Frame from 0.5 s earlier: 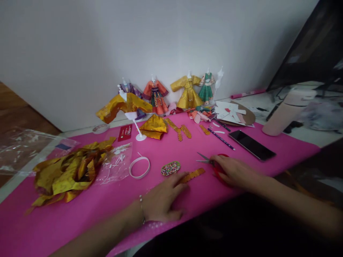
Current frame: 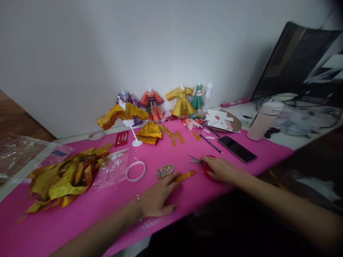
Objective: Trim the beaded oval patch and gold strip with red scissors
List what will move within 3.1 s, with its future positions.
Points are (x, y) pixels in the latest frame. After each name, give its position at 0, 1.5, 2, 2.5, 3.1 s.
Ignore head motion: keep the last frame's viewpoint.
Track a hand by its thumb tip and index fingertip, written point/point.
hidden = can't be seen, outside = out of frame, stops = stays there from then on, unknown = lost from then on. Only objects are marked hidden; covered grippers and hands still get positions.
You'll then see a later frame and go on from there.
red-handled scissors: (203, 163) (200, 159) (203, 160) (202, 158) (205, 153)
left hand: (175, 207)/(182, 185) (180, 130)/(178, 126) unknown
right hand: (200, 171)/(198, 162) (202, 165)/(196, 162) (206, 167)/(197, 163) (205, 163)/(198, 161) (202, 159)/(200, 154)

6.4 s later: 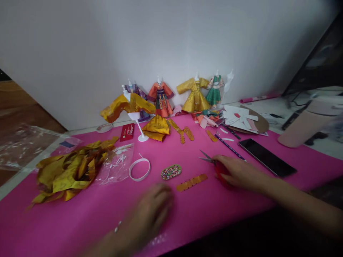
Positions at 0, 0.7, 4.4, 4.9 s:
red-handled scissors: (215, 163) (226, 177) (224, 194) (226, 200)
oval tray of multicolored beads: (171, 172) (171, 174) hidden (183, 209)
left hand: (168, 205)/(176, 200) (166, 180)/(170, 172) unknown
right hand: (214, 172)/(210, 163) (225, 186)/(217, 173) (229, 199)/(221, 197) (233, 207)/(219, 200)

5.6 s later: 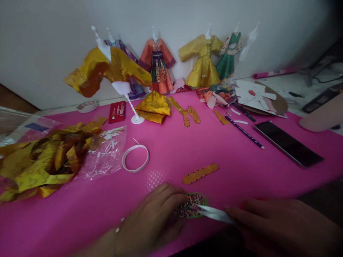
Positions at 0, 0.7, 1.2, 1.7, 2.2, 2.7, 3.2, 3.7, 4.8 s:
red-handled scissors: (236, 221) (230, 220) (229, 219) (235, 223) stops
left hand: (181, 214)/(195, 202) (179, 220)/(196, 209) (176, 221)/(199, 209) (180, 217)/(190, 213) (186, 218)/(202, 214) (182, 218)/(202, 212) (180, 216)/(198, 212) (178, 215)/(196, 207) (183, 211)/(190, 211)
right hand: (254, 220)/(227, 218) (246, 220)/(222, 218) (249, 221)/(224, 220) (252, 225)/(224, 219) (251, 224)/(223, 219) (253, 227)/(225, 221) (253, 223)/(225, 219) (252, 226)/(222, 217) (252, 229)/(226, 224)

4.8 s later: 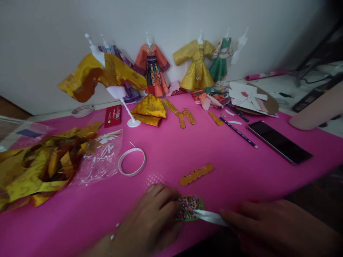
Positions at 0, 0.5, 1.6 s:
red-handled scissors: (229, 223) (225, 225) (222, 224)
left hand: (180, 214)/(186, 213) (184, 222)/(186, 219) (185, 225)/(186, 222)
right hand: (247, 228)/(223, 224) (245, 229)/(215, 222) (241, 226)/(214, 218)

